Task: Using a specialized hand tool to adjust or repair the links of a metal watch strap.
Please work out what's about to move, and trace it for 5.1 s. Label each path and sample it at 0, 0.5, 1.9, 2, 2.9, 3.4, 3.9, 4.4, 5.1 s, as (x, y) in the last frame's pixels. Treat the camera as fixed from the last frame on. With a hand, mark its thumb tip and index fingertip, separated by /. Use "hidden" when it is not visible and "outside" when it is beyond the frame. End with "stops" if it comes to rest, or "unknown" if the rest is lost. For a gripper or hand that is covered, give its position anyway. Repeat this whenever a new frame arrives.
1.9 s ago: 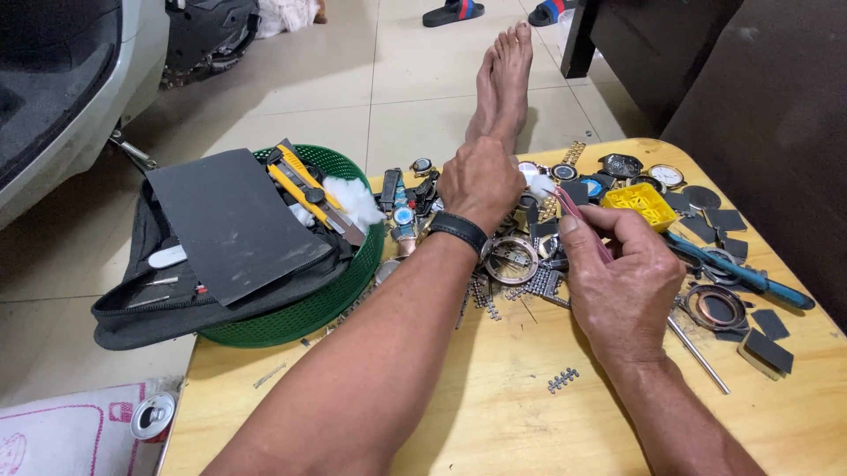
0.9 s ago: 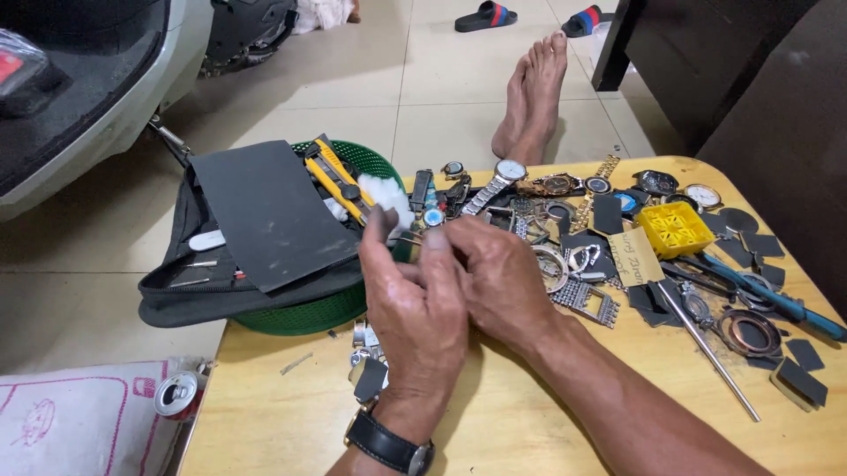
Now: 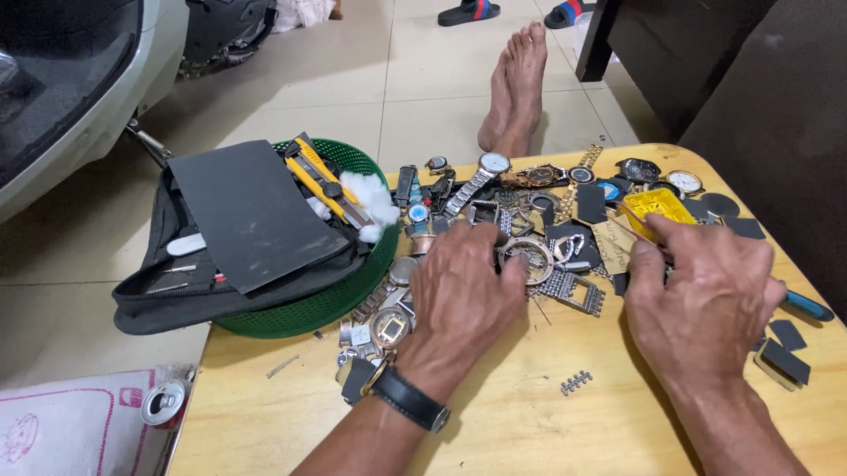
pink tweezers: hidden hidden (593, 254) (593, 254) (640, 274) stops
square silver watch case with link strap: (573, 291) (555, 279) hidden hidden (442, 241) (481, 233) (486, 247) (502, 264) (448, 230)
left hand: (512, 261)/(503, 253) (518, 255)/(520, 255) (479, 247)/(479, 249) (488, 251)/(491, 255) (431, 228)/(442, 239) (473, 241)/(488, 243) (489, 256)/(500, 235) (499, 268)/(510, 254) (455, 232)/(446, 219)
right hand: (643, 243)/(655, 221) (562, 303)/(575, 279) (629, 234)/(643, 224) (616, 245)/(643, 241) (481, 263)/(481, 251) (491, 240)/(496, 228) (505, 237)/(517, 240) (516, 235)/(522, 220) (494, 294)/(487, 271)

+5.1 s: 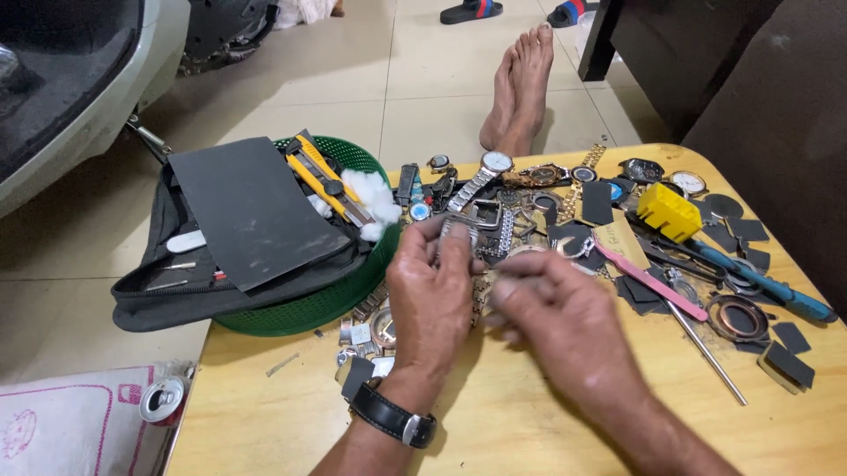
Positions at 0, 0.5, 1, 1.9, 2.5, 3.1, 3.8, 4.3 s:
square silver watch case with link strap: (459, 231) (457, 235) (497, 251) (518, 276) stops
small dark sandpaper piece: hidden (551, 297) (554, 255) (572, 275) (570, 266) (568, 268) (565, 269) hidden
left hand: (465, 233)/(456, 220) (464, 236)/(453, 218) (498, 256)/(499, 235) (517, 270)/(530, 272) (526, 270)/(533, 271) (521, 267)/(532, 271) (522, 271)/(532, 273) (522, 268)/(528, 261)
right hand: (503, 297)/(496, 273) (560, 281)/(554, 264) (568, 249)/(567, 232) (535, 259)/(539, 254) (541, 249)/(538, 246) (543, 249)/(541, 248) (539, 251)/(538, 249) (536, 246)/(541, 242)

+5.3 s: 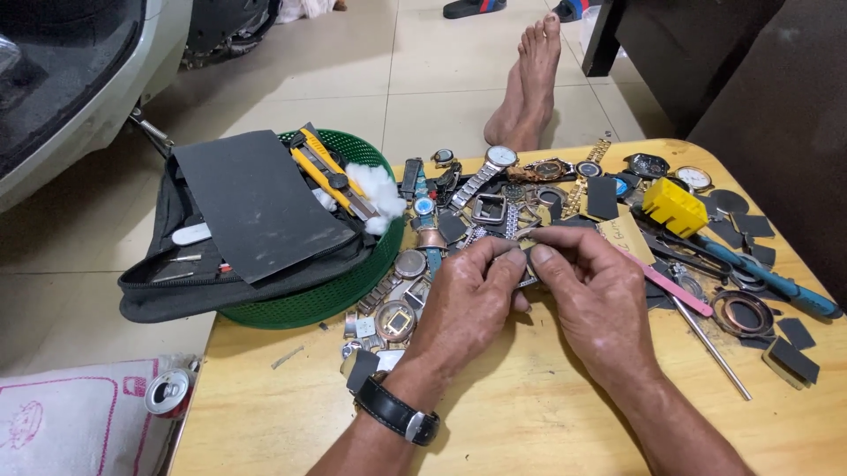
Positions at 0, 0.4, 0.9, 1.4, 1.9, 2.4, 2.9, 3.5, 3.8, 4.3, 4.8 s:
square silver watch case with link strap: (524, 268) (525, 267) (534, 274) (532, 276) (526, 275) (525, 275) (533, 278) (533, 275) (526, 274) (534, 276) (541, 280)
left hand: (515, 256)/(532, 258) (504, 256)/(524, 259) (509, 262)/(528, 269) (514, 260)/(531, 271) (510, 259)/(527, 265) (510, 256)/(529, 264) (514, 260)/(531, 272) (509, 260)/(526, 268) (503, 257)/(520, 263) (520, 267)/(531, 263) (528, 271)/(539, 266)
right hand: (541, 252)/(541, 234) (532, 258)/(526, 235) (543, 240)/(546, 227) (547, 245)/(555, 230) (537, 253)/(549, 228) (534, 254)/(548, 228) (543, 243)/(556, 227) (543, 247)/(556, 227) (535, 255)/(551, 221) (539, 247)/(555, 229) (545, 238)/(558, 226)

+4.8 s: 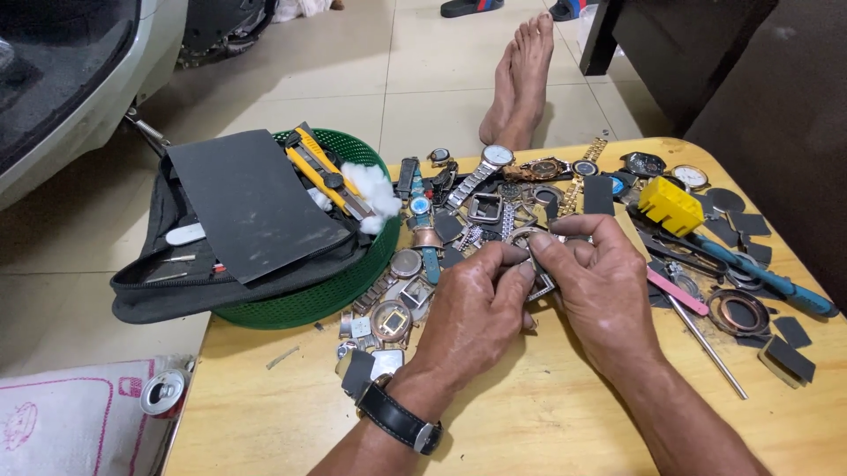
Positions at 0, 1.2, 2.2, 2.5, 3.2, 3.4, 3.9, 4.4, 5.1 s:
square silver watch case with link strap: (539, 279) (525, 262) (514, 255) (506, 257) (507, 258) (504, 257) (515, 251) (522, 263) (516, 261)
small dark sandpaper piece: hidden hidden (531, 246) (534, 256) (547, 250) (555, 246) (549, 250) (536, 257) (529, 239)
left hand: (525, 270)/(536, 265) (507, 259)/(518, 254) (532, 265)/(540, 250) (507, 257)/(524, 257) (501, 252)/(525, 252) (498, 251)/(519, 248) (528, 265)/(520, 221) (502, 251)/(524, 266) (510, 254)/(530, 257)
right hand: (542, 237)/(555, 225) (544, 244)/(556, 222) (541, 236)/(552, 228) (545, 241)/(545, 223) (563, 235)/(565, 221) (566, 229)/(569, 216) (553, 232)/(560, 222) (542, 236)/(542, 225) (521, 243)/(532, 227)

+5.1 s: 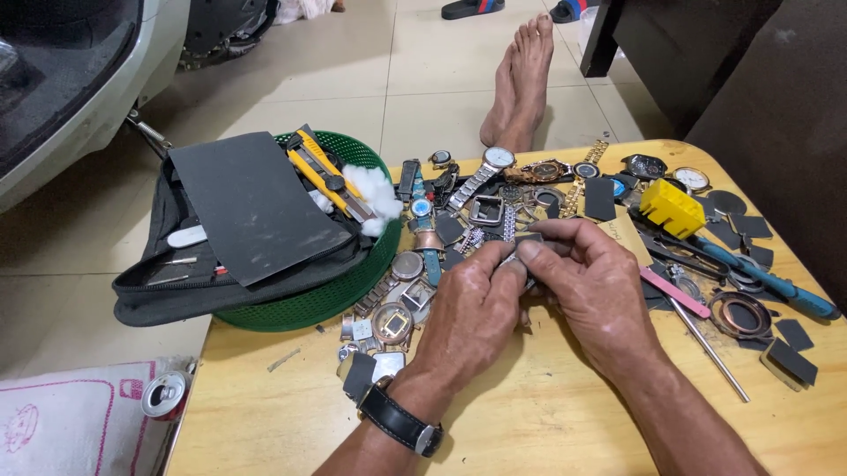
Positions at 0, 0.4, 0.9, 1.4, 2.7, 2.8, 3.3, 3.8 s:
square silver watch case with link strap: (516, 264) (514, 260) (510, 261) (520, 262) (496, 267) (503, 265) (536, 265) (523, 269)
small dark sandpaper piece: (529, 242) (536, 252) (538, 254) (539, 255) (521, 267) (528, 261) (550, 252) (533, 267)
left hand: (510, 258)/(530, 260) (509, 256)/(531, 253) (501, 254)/(524, 259) (509, 258)/(522, 260) (519, 261)/(497, 240) (513, 271)/(504, 240) (522, 268)/(526, 245) (512, 257)/(516, 242)
right hand: (521, 246)/(532, 230) (536, 243)/(541, 226) (530, 249)/(528, 237) (554, 240)/(549, 228) (530, 254)/(529, 246) (543, 248)/(543, 237) (574, 242)/(576, 228) (555, 249)/(555, 229)

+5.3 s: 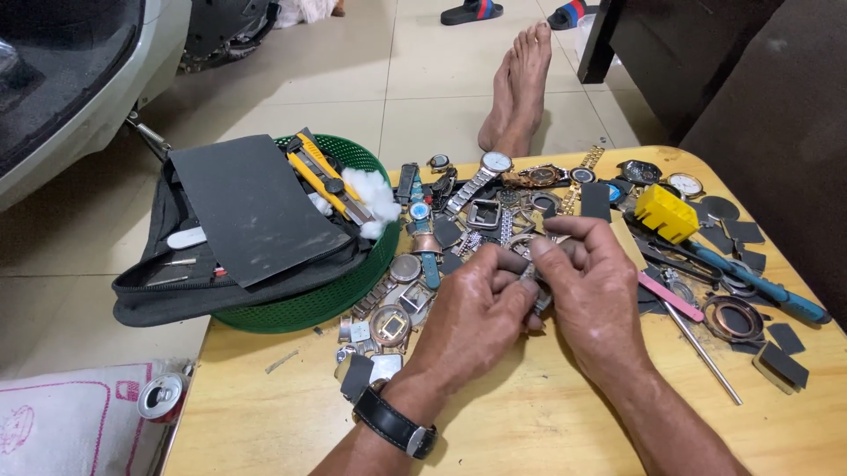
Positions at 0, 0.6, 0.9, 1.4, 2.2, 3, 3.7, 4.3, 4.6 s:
square silver watch case with link strap: (536, 287) (524, 268) (525, 277) (531, 281) (539, 283) (529, 263) (531, 279) (523, 263) (525, 266)
small dark sandpaper piece: hidden hidden hidden hidden hidden (548, 251) (544, 261) (541, 269) (538, 272)
left hand: (524, 286)/(530, 271) (512, 274)/(511, 260) (515, 276)/(517, 265) (519, 279)/(525, 266) (526, 280)/(530, 269) (513, 267)/(514, 258) (528, 281)/(524, 272) (510, 265)/(514, 245) (517, 268)/(525, 250)
right hand: (541, 241)/(549, 224) (542, 244)/(556, 227) (534, 248)/(555, 229) (544, 249)/(556, 226) (547, 240)/(560, 232) (556, 242)/(569, 232) (538, 258)/(550, 228) (549, 245)/(550, 238) (546, 244)/(562, 232)

